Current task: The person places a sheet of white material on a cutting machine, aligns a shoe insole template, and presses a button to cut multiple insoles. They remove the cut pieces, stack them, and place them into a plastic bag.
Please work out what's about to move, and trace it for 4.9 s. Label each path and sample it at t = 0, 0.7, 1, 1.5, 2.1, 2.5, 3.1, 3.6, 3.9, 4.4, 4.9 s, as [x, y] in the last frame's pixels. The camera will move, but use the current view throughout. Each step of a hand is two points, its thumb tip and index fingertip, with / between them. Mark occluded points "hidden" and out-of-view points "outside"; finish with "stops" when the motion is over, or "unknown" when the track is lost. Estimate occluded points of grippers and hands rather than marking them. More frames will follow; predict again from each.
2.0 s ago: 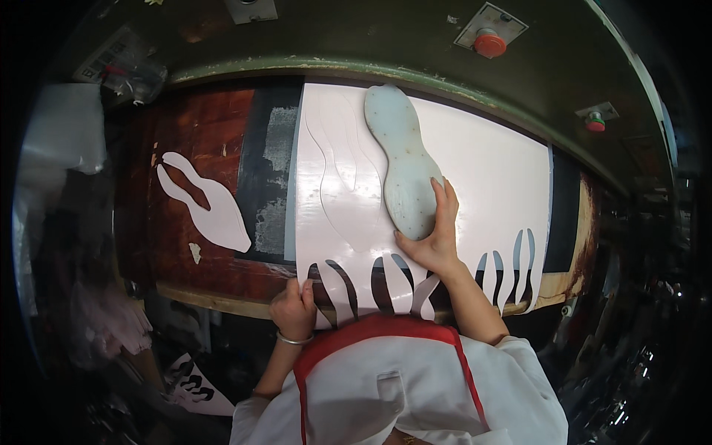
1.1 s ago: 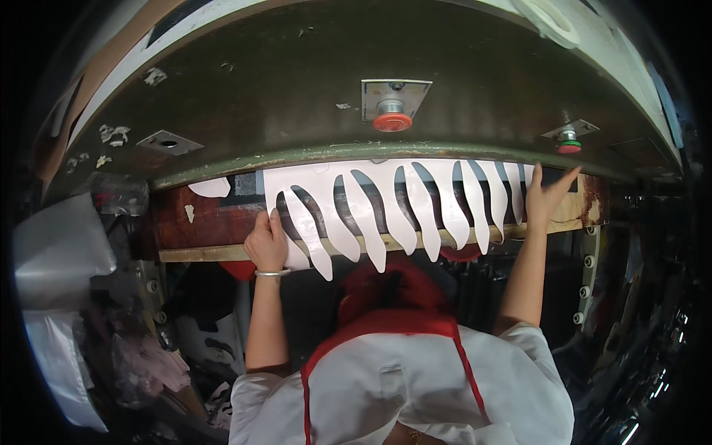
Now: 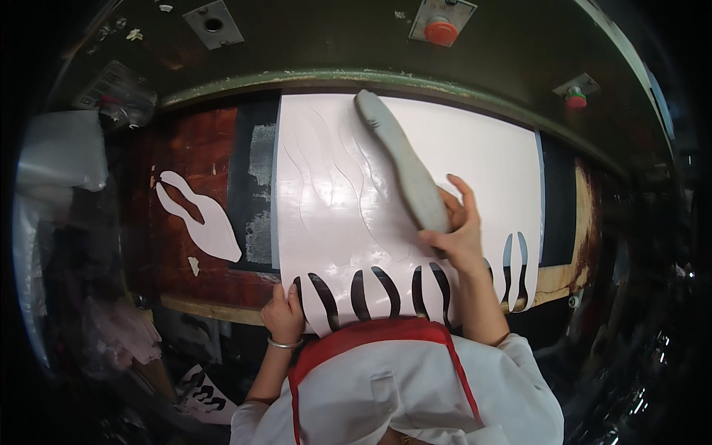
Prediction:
pale insole-shaped cutting die: [405, 162] [432, 149] [432, 149] [420, 139] [401, 126] [484, 120] [487, 146] [498, 153] [504, 158] [516, 166] [569, 160]
large pinkish-white sheet: [400, 206] [411, 191] [403, 157] [416, 141] [408, 174] [410, 169] [410, 192] [401, 260] [440, 244] [428, 196] [434, 159]
sliding wooden press table with cutting mats: [373, 206] [392, 198] [398, 159] [472, 146] [452, 170] [403, 171] [404, 193] [409, 261] [442, 253] [428, 202] [437, 160]
left hand: [292, 284]/[287, 290] [286, 229]/[280, 240] [283, 155]/[276, 169] [263, 147]/[259, 154] [265, 222]/[258, 221] [276, 237]/[273, 241] [269, 232]/[265, 242] [268, 225]/[261, 239] [266, 224]/[262, 242] [271, 224]/[270, 235] [298, 242]/[294, 238]
right hand: [413, 238]/[444, 178] [518, 116]/[564, 111] [544, 80]/[588, 97] [529, 141]/[528, 150] [417, 184]/[455, 135] [489, 180]/[524, 139] [494, 169]/[534, 130] [550, 181]/[598, 180] [550, 237]/[549, 238] [524, 217]/[558, 192] [550, 219]/[580, 189]

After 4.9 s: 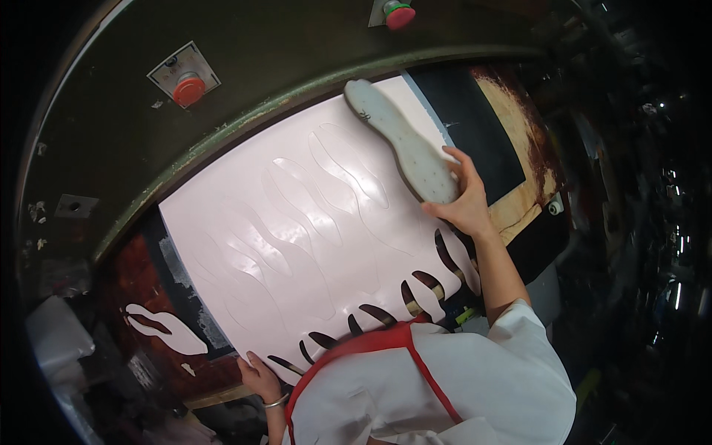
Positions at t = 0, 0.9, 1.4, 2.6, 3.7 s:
pale insole-shaped cutting die: [403, 140] hidden hidden [479, 205] [518, 228]
large pinkish-white sheet: [323, 228] [334, 291] [339, 284] [373, 274] [347, 278]
sliding wooden press table with cutting mats: [323, 228] [346, 305] [371, 283] [323, 259] [323, 259]
left hand: [247, 353]/[248, 351] [218, 340]/[218, 347] [210, 338]/[210, 340] [411, 311]/[411, 287] [430, 343]/[428, 296]
right hand: [426, 207]/[441, 152] [395, 105]/[452, 70] [444, 200]/[453, 202] [487, 266]/[501, 227] [459, 280]/[468, 314]

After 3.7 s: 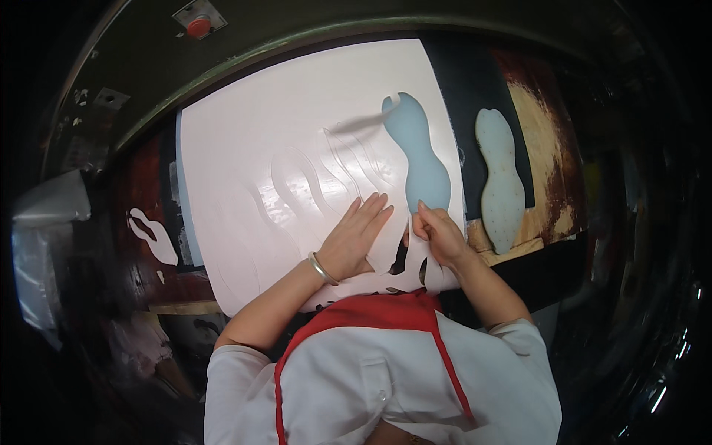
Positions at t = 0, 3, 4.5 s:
large pinkish-white sheet: [323, 172] [277, 159] [298, 184]
bunch of forked pink cut pieces: hidden [69, 277] [164, 244]
left hand: [379, 258]/[388, 207] [64, 288]/[58, 275] [236, 233]/[219, 208]
right hand: [420, 202]/[421, 241] [307, 302]/[292, 295] [497, 221]/[522, 187]

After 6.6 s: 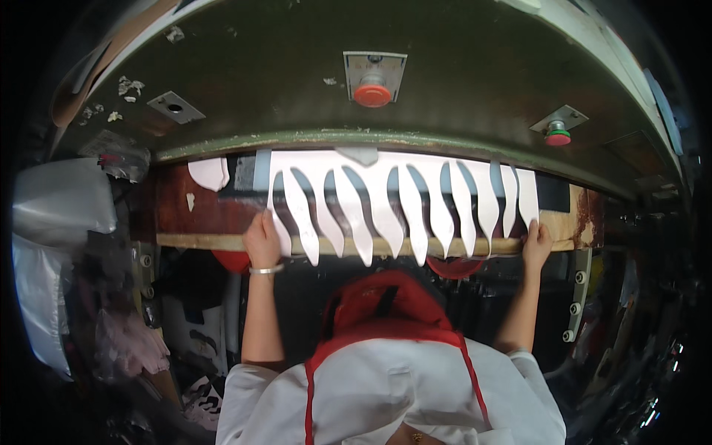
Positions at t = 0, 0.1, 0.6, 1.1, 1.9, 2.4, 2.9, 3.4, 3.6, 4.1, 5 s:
pale insole-shaped cutting die: [357, 155] [357, 155] [331, 194] [396, 194] [402, 177] [405, 168] [387, 207] [452, 218] [460, 200] [464, 186] [473, 155]
large pinkish-white sheet: [400, 198] [402, 197] [403, 222] [396, 233] [404, 192] [412, 206] [412, 243] [406, 254] [418, 249] [421, 199] [428, 219]
sliding wooden press table with cutting mats: [378, 206] [379, 206] [376, 230] [378, 239] [390, 232] [393, 232] [391, 247] [387, 257] [397, 261] [415, 233] [419, 235]
left hand: [267, 215]/[270, 222] [268, 230]/[271, 235] [282, 295]/[279, 303] [284, 302]/[282, 310] [271, 200]/[273, 211] [258, 236]/[267, 250] [275, 313]/[275, 320] [278, 325]/[278, 329] [276, 308]/[276, 314] [270, 214]/[270, 225] [265, 253]/[271, 268]
right hand: [530, 224]/[527, 226] [534, 226]/[535, 225] [349, 256]/[362, 205] [411, 256]/[432, 211] [540, 151]/[579, 149] [552, 226]/[551, 225] [404, 273]/[429, 228] [464, 279]/[498, 242] [475, 254]/[511, 211] [526, 81]/[580, 73] [490, 215]/[516, 163]

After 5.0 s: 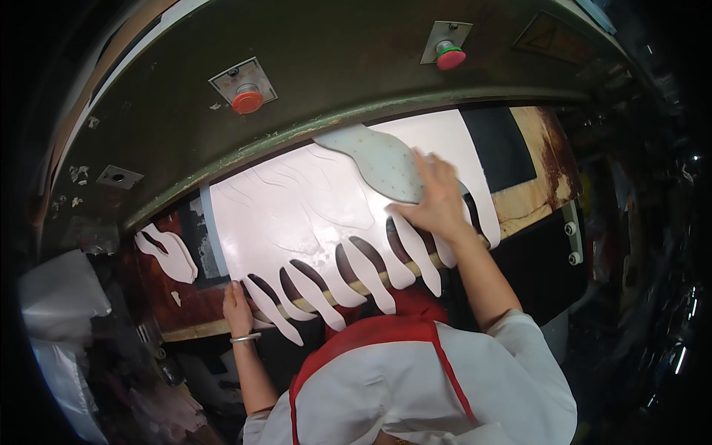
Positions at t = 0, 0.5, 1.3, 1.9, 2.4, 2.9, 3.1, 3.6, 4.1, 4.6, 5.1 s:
pale insole-shaped cutting die: [375, 157] [411, 199] [438, 152] hidden hidden [421, 144] [417, 160] [519, 172] [519, 184] stops
large pinkish-white sheet: [350, 217] [354, 249] [354, 229] [358, 224] [359, 208] [356, 202] [347, 203] [370, 203] [435, 216] [416, 229] [339, 262]
sliding wooden press table with cutting mats: [350, 222] [354, 236] [353, 231] [372, 231] [380, 224] [361, 205] [346, 182] [294, 209] stops
bunch of forked pink cut pieces: hidden hidden hidden hidden hidden hidden hidden hidden [481, 248] [386, 194] [208, 289]
left hand: [233, 284]/[242, 292] [260, 349]/[266, 350] [246, 314]/[252, 316] [220, 259]/[227, 268] [221, 271]/[229, 288] [229, 280]/[231, 277] [238, 284]/[235, 280] [260, 233]/[251, 222] [469, 243]/[469, 215] [332, 166]/[339, 158] [220, 253]/[221, 233]
right hand: [403, 205]/[417, 156] [441, 254]/[461, 213] [456, 189]/[492, 152] [422, 70]/[481, 38] [481, 147]/[484, 154] [446, 188]/[469, 150] [433, 200]/[451, 162] [507, 204]/[533, 186] [488, 214]/[482, 194] [412, 222]/[438, 195] [402, 260]/[411, 241]

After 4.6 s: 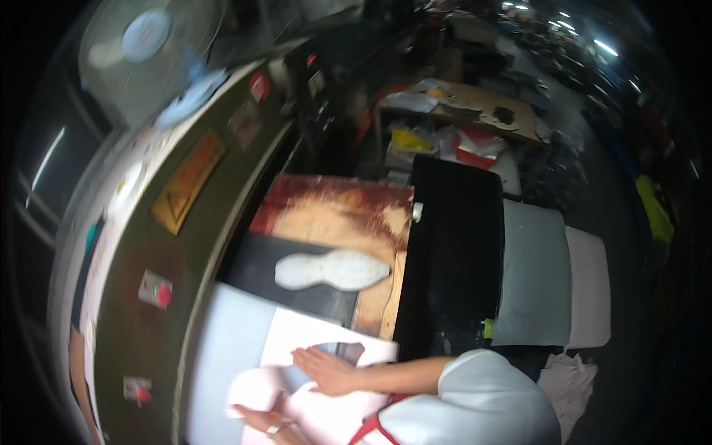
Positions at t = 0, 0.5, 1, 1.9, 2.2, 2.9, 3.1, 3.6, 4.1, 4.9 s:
large pinkish-white sheet: [323, 384] outside outside outside outside outside outside outside outside outside
bunch of forked pink cut pieces: [254, 395] outside outside hidden hidden hidden hidden hidden hidden hidden
left hand: [226, 407]/[236, 399] outside outside/[324, 435] unknown
right hand: [308, 386]/[294, 355] [325, 413]/[312, 398] [324, 435]/[295, 416] outside outside outside outside outside outside outside

